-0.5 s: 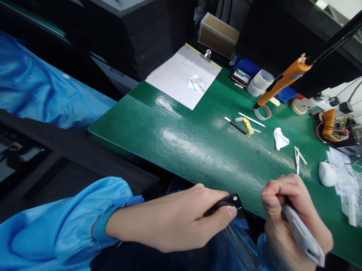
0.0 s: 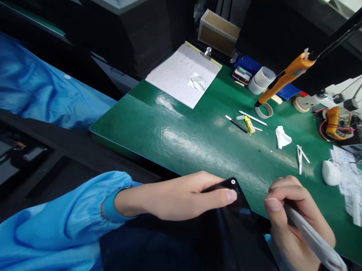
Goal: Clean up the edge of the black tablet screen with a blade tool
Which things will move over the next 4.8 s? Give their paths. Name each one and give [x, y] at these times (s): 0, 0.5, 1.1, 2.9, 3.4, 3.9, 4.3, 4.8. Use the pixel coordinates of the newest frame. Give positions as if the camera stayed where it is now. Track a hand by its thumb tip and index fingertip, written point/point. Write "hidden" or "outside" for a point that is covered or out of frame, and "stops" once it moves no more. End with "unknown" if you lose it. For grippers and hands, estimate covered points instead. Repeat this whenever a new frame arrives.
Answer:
black tablet screen: [206, 241] [208, 237] [212, 234] [244, 205] [243, 204] [230, 201] [218, 189] [210, 181]
silver utility knife: [305, 230] [285, 221] [279, 215] hidden hidden hidden [261, 159] [262, 157]
left hand: [256, 201]/[216, 204] [255, 201]/[217, 202] [238, 186]/[226, 199] [261, 205]/[240, 192] [259, 202]/[224, 196] [235, 161]/[224, 163] [210, 144]/[219, 153] [207, 134]/[216, 145]
right hand: [262, 188]/[267, 202] [247, 187]/[249, 201] [249, 187]/[248, 207] unknown

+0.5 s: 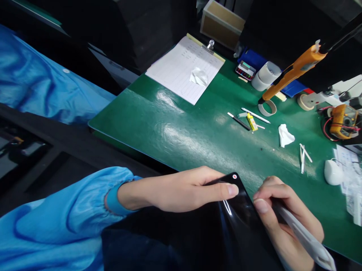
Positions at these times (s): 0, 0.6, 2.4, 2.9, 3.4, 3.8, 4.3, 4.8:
black tablet screen: [209, 237] [213, 234] [249, 206] [247, 205] [233, 201] [220, 187] [212, 179] [208, 181]
silver utility knife: [295, 226] [289, 219] hidden hidden hidden [264, 157] [265, 156] [266, 154]
black stick with white tip: [239, 121] [239, 121] [239, 121] [239, 121] [239, 121] [239, 121] [236, 121] [226, 130]
left hand: [259, 201]/[219, 202] [241, 185]/[229, 198] [267, 207]/[244, 192] [265, 204]/[227, 196] [239, 159]/[226, 162] [211, 142]/[220, 151] [209, 131]/[218, 143] [212, 132]/[215, 142]

